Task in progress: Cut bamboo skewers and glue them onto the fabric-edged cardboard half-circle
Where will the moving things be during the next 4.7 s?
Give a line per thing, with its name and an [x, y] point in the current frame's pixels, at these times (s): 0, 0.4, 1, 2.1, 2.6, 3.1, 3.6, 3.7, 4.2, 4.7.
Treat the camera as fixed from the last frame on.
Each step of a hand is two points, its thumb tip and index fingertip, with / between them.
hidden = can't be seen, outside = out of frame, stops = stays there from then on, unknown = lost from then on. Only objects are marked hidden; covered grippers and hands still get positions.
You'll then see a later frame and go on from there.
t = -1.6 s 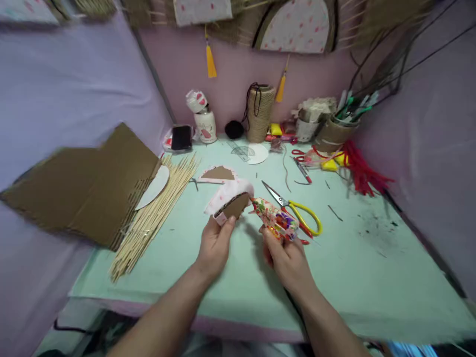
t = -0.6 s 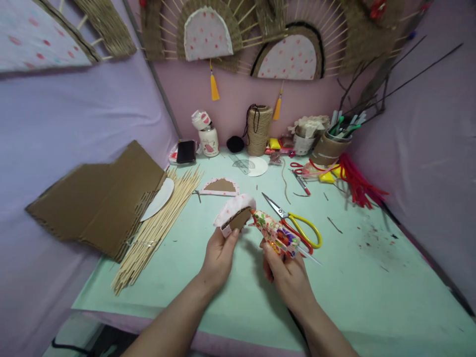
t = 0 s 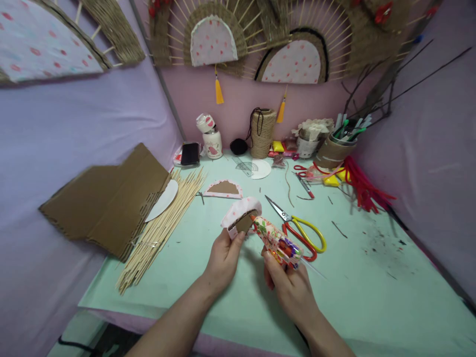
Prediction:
fabric-edged cardboard half-circle: [242, 218] [243, 217] [244, 215] [245, 217] [242, 219] [242, 219] [243, 218] [242, 219] [236, 222] [242, 234]
floral hot glue gun: [276, 241] [274, 245] [264, 256] [267, 252] [273, 243] [278, 238] [285, 237] [293, 234] [358, 243] [369, 261]
left hand: [243, 232]/[248, 221] [246, 234]/[248, 220] [245, 237]/[246, 225] [243, 236]/[247, 225] [245, 235]/[249, 224] [244, 234]/[247, 221] [245, 234]/[246, 221] [244, 233]/[244, 219] [231, 224]/[227, 203] [237, 236]/[233, 207]
right hand: [265, 252]/[267, 279] [262, 254]/[259, 268] [252, 267]/[253, 273] [254, 260]/[253, 268] [259, 254]/[259, 275] [263, 247]/[270, 280] [270, 243]/[275, 277] [277, 241]/[279, 269] [358, 250]/[362, 248] [278, 203]/[265, 206]

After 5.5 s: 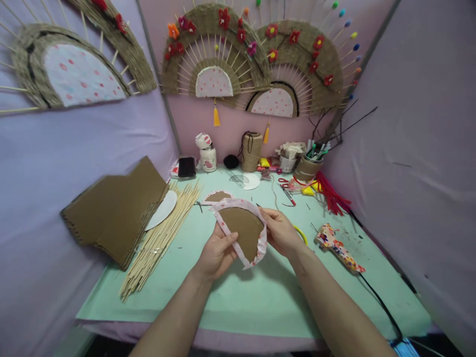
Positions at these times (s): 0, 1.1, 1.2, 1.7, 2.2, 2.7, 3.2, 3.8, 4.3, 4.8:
fabric-edged cardboard half-circle: [242, 230] [236, 224] [236, 225] [252, 238] [248, 238] [253, 246] [258, 255] [248, 247] [247, 237] [245, 247]
left hand: [238, 230]/[232, 208] [236, 225]/[227, 207] [236, 225]/[226, 207] [249, 239]/[245, 217] [247, 237]/[244, 216] [252, 244]/[251, 222] [256, 254]/[258, 227] [248, 246]/[250, 212] [247, 236]/[257, 219] [245, 244]/[253, 236]
right hand: [258, 209]/[249, 221] [261, 213]/[253, 225] [256, 217]/[253, 224] [263, 218]/[260, 230] [260, 220]/[256, 229] [256, 226]/[260, 236] [258, 227]/[263, 241] [253, 210]/[256, 230] [254, 204]/[251, 220] [249, 219]/[251, 226]

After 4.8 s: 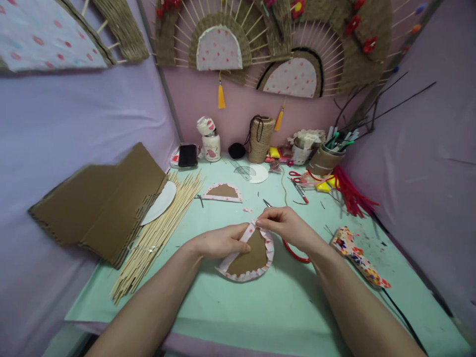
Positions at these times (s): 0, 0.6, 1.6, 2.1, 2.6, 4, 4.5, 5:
fabric-edged cardboard half-circle: [250, 254] [250, 252] [248, 231] [248, 238] [256, 204] [228, 195] [235, 200] [239, 197]
left hand: [249, 250]/[258, 241] [252, 250]/[257, 238] [248, 227]/[250, 213] [251, 234]/[256, 218] [222, 195]/[238, 198] [239, 206]/[235, 201] [244, 211]/[240, 207] [248, 213]/[243, 210]
right hand: [255, 222]/[258, 229] [253, 220]/[259, 228] [260, 207]/[257, 217] [266, 201]/[258, 216] [279, 193]/[278, 208] [302, 248]/[296, 247] [349, 344]/outside unknown

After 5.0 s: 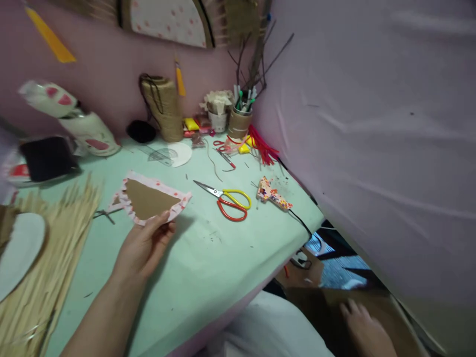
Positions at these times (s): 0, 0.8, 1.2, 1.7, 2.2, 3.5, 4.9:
fabric-edged cardboard half-circle: [151, 199] [155, 201] [160, 202] [157, 201] [157, 202] [114, 199] [139, 204]
scissors with red and yellow handles: [225, 197] [225, 197] [225, 197] [225, 197] [225, 197] [208, 201] [211, 209]
large brown cardboard sheet: hidden [312, 309] [308, 308] [304, 299] [310, 310] hidden hidden
left hand: [170, 213]/[164, 211] [176, 216]/[170, 212] [181, 216]/[174, 212] [178, 215]/[171, 212] [176, 215]/[170, 211] [137, 209]/[138, 202] [151, 214]/[153, 209]

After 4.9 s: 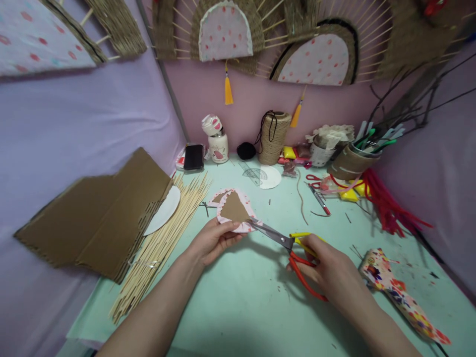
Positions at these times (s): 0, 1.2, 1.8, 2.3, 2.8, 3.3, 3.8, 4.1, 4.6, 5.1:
fabric-edged cardboard half-circle: [235, 210] [235, 208] [232, 208] [232, 207] [238, 209] [252, 223] [267, 245] [253, 259] [234, 266] [218, 245]
scissors with red and yellow handles: [292, 247] [291, 249] [289, 252] [298, 245] [303, 236] [310, 246] [310, 246] [310, 246] [296, 240] [295, 245]
left hand: [241, 223]/[242, 219] [241, 227]/[243, 218] [240, 228]/[241, 218] [239, 227]/[239, 216] [242, 230]/[243, 221] [260, 253]/[261, 240] [266, 268]/[270, 250] [251, 236]/[254, 225] [243, 236]/[251, 220] [233, 226]/[242, 212]
right hand: [290, 260]/[302, 256] [292, 263]/[300, 257] [289, 266]/[299, 261] [294, 252]/[309, 255] [305, 240]/[303, 238] [265, 253]/[273, 252] [274, 254]/[270, 244] [288, 248]/[286, 243] [300, 242]/[304, 242] [288, 261]/[289, 235]

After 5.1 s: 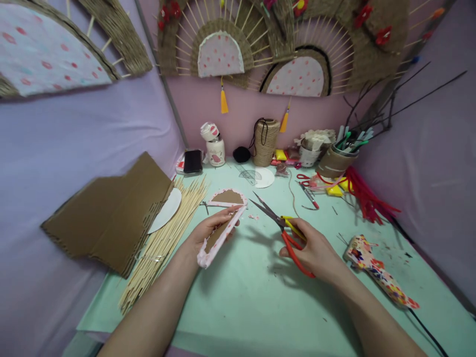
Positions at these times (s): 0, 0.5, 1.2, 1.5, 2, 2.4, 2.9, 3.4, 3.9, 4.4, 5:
fabric-edged cardboard half-circle: [219, 236] [211, 249] [215, 250] [234, 235] [254, 253] [266, 230] [270, 248] [269, 243] [261, 255] [265, 247] [267, 241]
scissors with red and yellow handles: [285, 227] [281, 238] [289, 232] [295, 224] stops
left hand: [232, 218]/[240, 207] [233, 231]/[247, 221] [233, 230]/[246, 220] [231, 210]/[240, 205] [246, 226]/[255, 215] [254, 229]/[259, 222] [257, 237]/[262, 238] [255, 230]/[255, 238] [260, 233]/[257, 241] [255, 231]/[253, 239] [251, 225]/[254, 232]
right hand: [282, 248]/[282, 226] [280, 256]/[282, 242] [290, 242]/[291, 241] [299, 234]/[304, 235] [271, 242]/[271, 250] [268, 240]/[269, 238] [284, 233]/[281, 237] [283, 232]/[283, 236] [272, 244]/[274, 250] [278, 235]/[280, 242] [283, 231]/[283, 234]

